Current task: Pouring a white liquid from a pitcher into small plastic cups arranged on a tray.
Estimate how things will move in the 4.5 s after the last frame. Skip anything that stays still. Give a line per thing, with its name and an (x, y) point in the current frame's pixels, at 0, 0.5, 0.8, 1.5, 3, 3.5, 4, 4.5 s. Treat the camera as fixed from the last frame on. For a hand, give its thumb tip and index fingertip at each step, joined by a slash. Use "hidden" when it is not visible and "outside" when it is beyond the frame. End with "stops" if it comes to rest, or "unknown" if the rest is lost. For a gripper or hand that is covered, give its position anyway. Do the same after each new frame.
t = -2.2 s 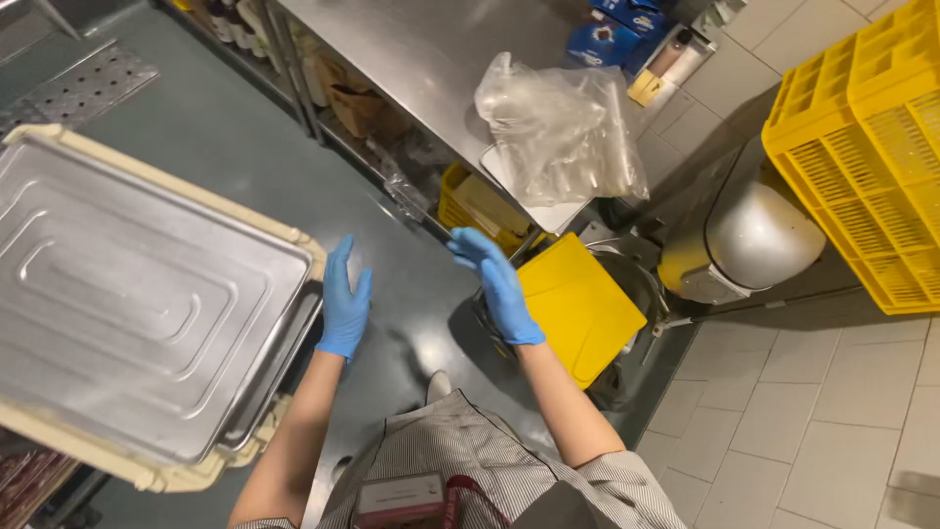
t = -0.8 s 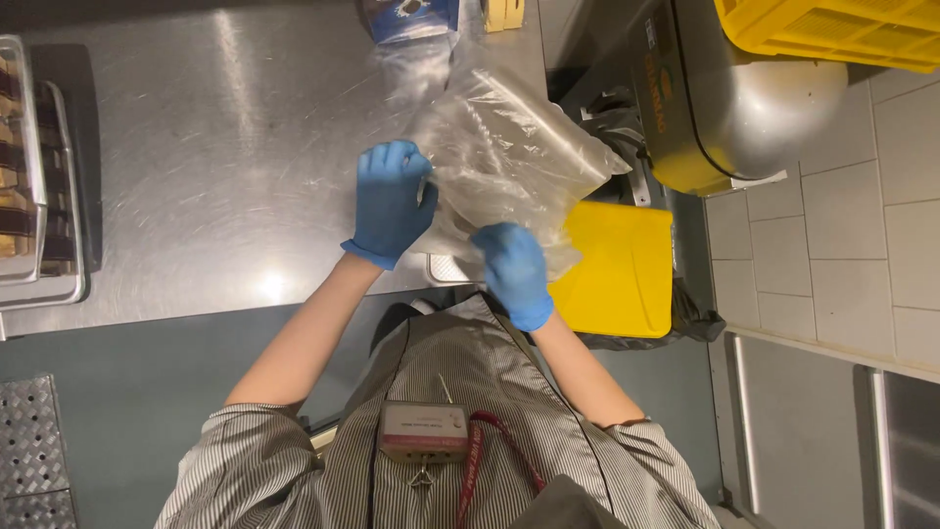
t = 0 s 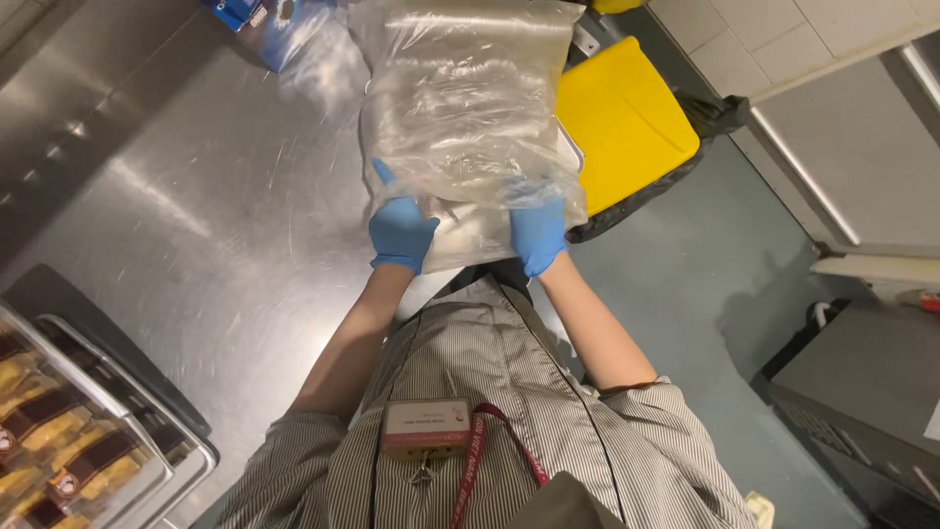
large clear plastic bag: (467, 125) (467, 127) (474, 119) (457, 153) (469, 227) stops
stack of clear lidded plastic cups: hidden hidden hidden (464, 224) (400, 98) (400, 154) (566, 262) (728, 511)
left hand: (432, 217)/(416, 210) (453, 176)/(428, 143) (455, 149)/(411, 134) (477, 221)/(471, 203) (431, 176)/(380, 112) (440, 217)/(394, 148) (539, 306)/(562, 270) (661, 496)/(696, 484)
right hand: (514, 196)/(508, 180) (508, 154)/(513, 138) (514, 139)/(522, 127) (491, 157)/(490, 150) (469, 175)/(472, 85) (536, 191)/(496, 99) (549, 339)/(590, 303) outside

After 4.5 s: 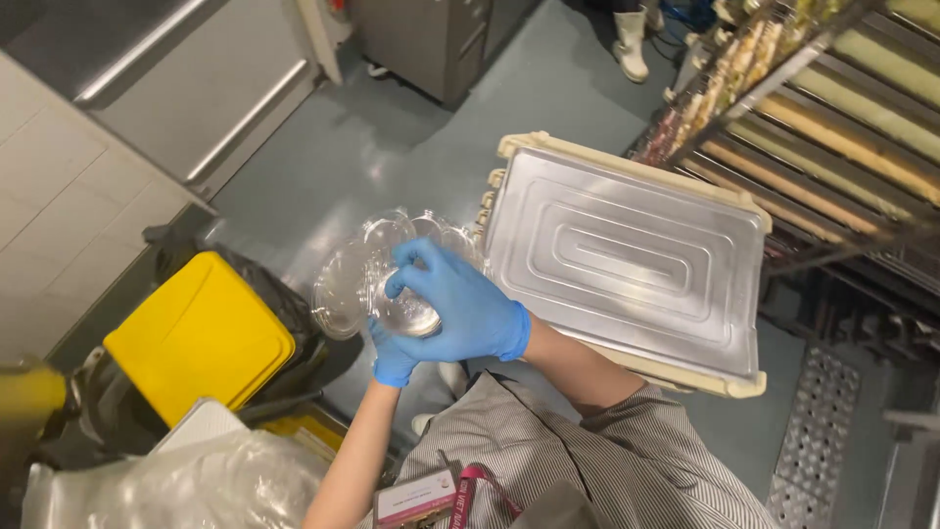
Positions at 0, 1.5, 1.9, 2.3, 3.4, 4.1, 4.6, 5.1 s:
stack of clear lidded plastic cups: (394, 287) (330, 144) (352, 86) (381, 28) outside (424, 10) (422, 16) (452, 17)
small clear lidded plastic cup: hidden (451, 173) (520, 104) (552, 59) (555, 65) (556, 72) (556, 71) (557, 55)
left hand: (435, 306)/(422, 271) (354, 164)/(355, 142) (381, 115)/(377, 94) (406, 60)/(402, 33) (425, 23)/(438, 0) (432, 38)/(441, 18) (427, 43)/(436, 24) (451, 35)/(462, 20)
right hand: (397, 340)/(395, 294) (438, 158)/(454, 154) (497, 86)/(524, 90) (537, 52)/(562, 48) (548, 44)/(554, 61) (570, 63)/(578, 58) (573, 59)/(569, 49) outside

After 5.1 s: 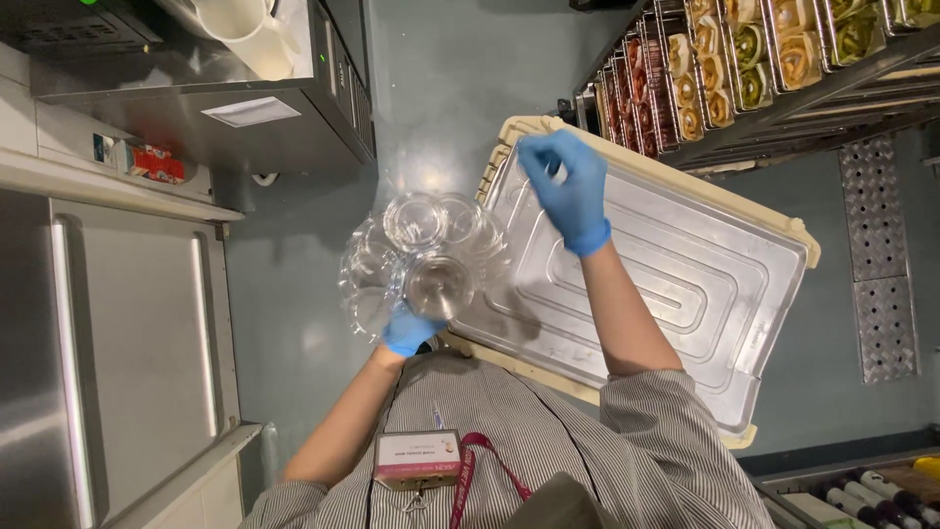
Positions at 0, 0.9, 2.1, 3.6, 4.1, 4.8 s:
stack of clear lidded plastic cups: (432, 276) (484, 262) (512, 287) stops
small clear lidded plastic cup: hidden (625, 174) (571, 175) stops
left hand: (453, 305)/(442, 266) (503, 286)/(502, 259) (516, 314)/(512, 280) (512, 319)/(500, 274) stops
right hand: (520, 154)/(523, 151) (630, 162)/(626, 152) (553, 277)/(555, 271) (557, 285)/(557, 276) (658, 195)/(649, 190) (530, 297)/(535, 297)

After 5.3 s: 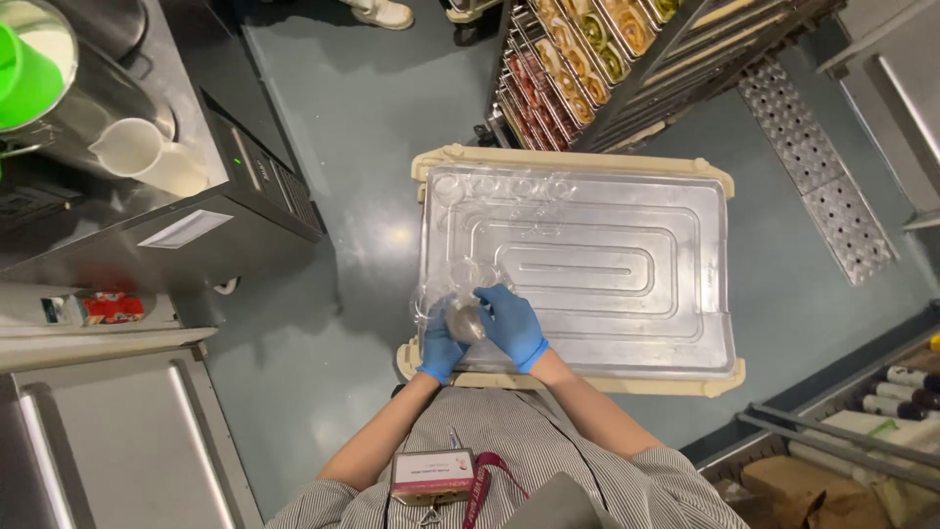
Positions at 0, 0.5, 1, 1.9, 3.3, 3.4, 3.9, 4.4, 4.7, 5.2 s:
right hand: (480, 309)/(477, 296) (476, 307)/(477, 297) (603, 206)/(596, 200) (579, 178)/(582, 166) (626, 181)/(621, 171) (626, 179)/(624, 161) (483, 320)/(486, 305) (489, 316)/(496, 308) (493, 309)/(496, 301) (672, 235)/(671, 229)

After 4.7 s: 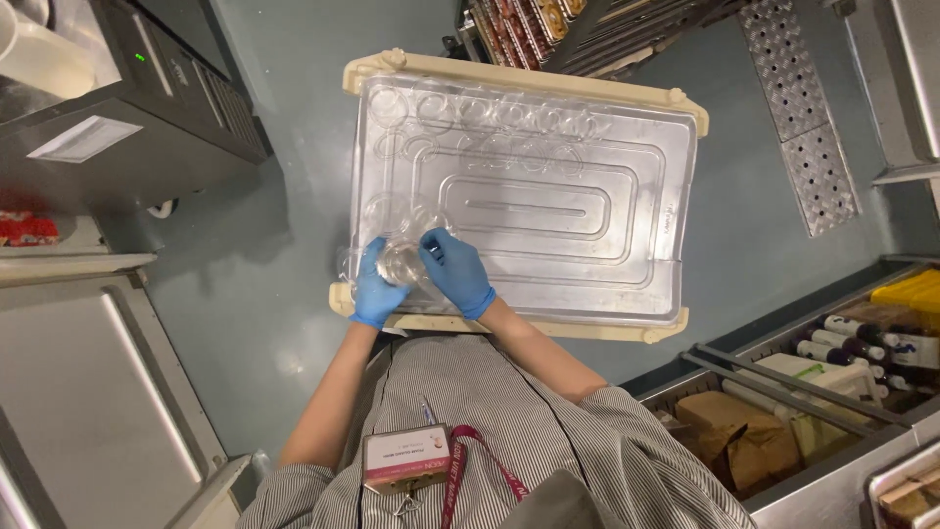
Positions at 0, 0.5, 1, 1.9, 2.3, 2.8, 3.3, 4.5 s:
small clear lidded plastic cup: hidden (624, 172) (623, 132) (604, 128) stops
small clear lidded plastic cup: hidden hidden hidden hidden (560, 205) (648, 135) (635, 121) (672, 151)
right hand: (422, 249)/(426, 241) (627, 175)/(628, 168) (644, 124)/(640, 115) (415, 251)/(417, 237) (568, 195)/(571, 180) (671, 139)/(657, 126) (622, 102)/(630, 87) (702, 153)/(690, 147)

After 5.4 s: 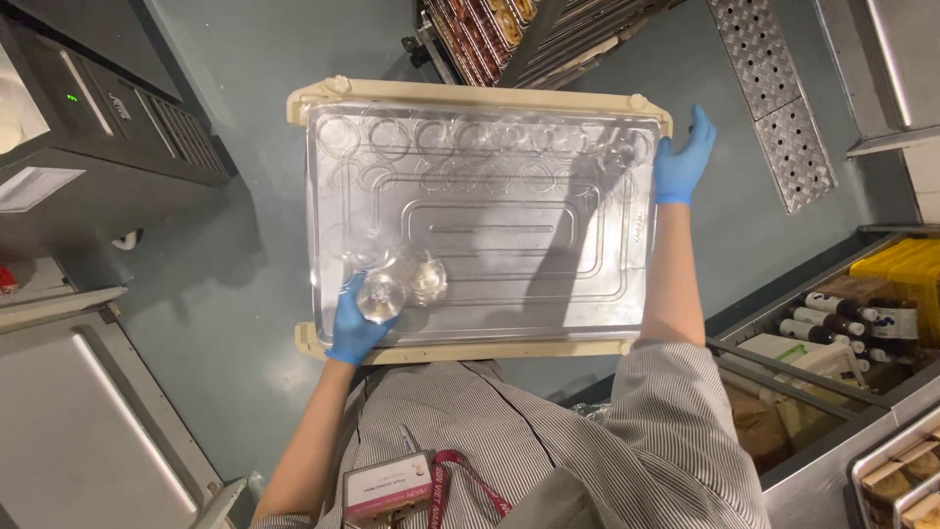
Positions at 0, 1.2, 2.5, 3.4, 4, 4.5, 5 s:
stack of clear lidded plastic cups: (385, 289) (521, 291) (521, 291) (521, 291) hidden hidden hidden
small clear lidded plastic cup: (621, 150) (616, 161) (591, 145) (591, 145) hidden hidden hidden
left hand: (399, 309)/(361, 273) (461, 303)/(453, 270) (327, 273)/(323, 277) outside outside outside outside
right hand: (660, 139)/(689, 109) (611, 161)/(615, 152) (574, 149)/(580, 131) outside outside outside outside

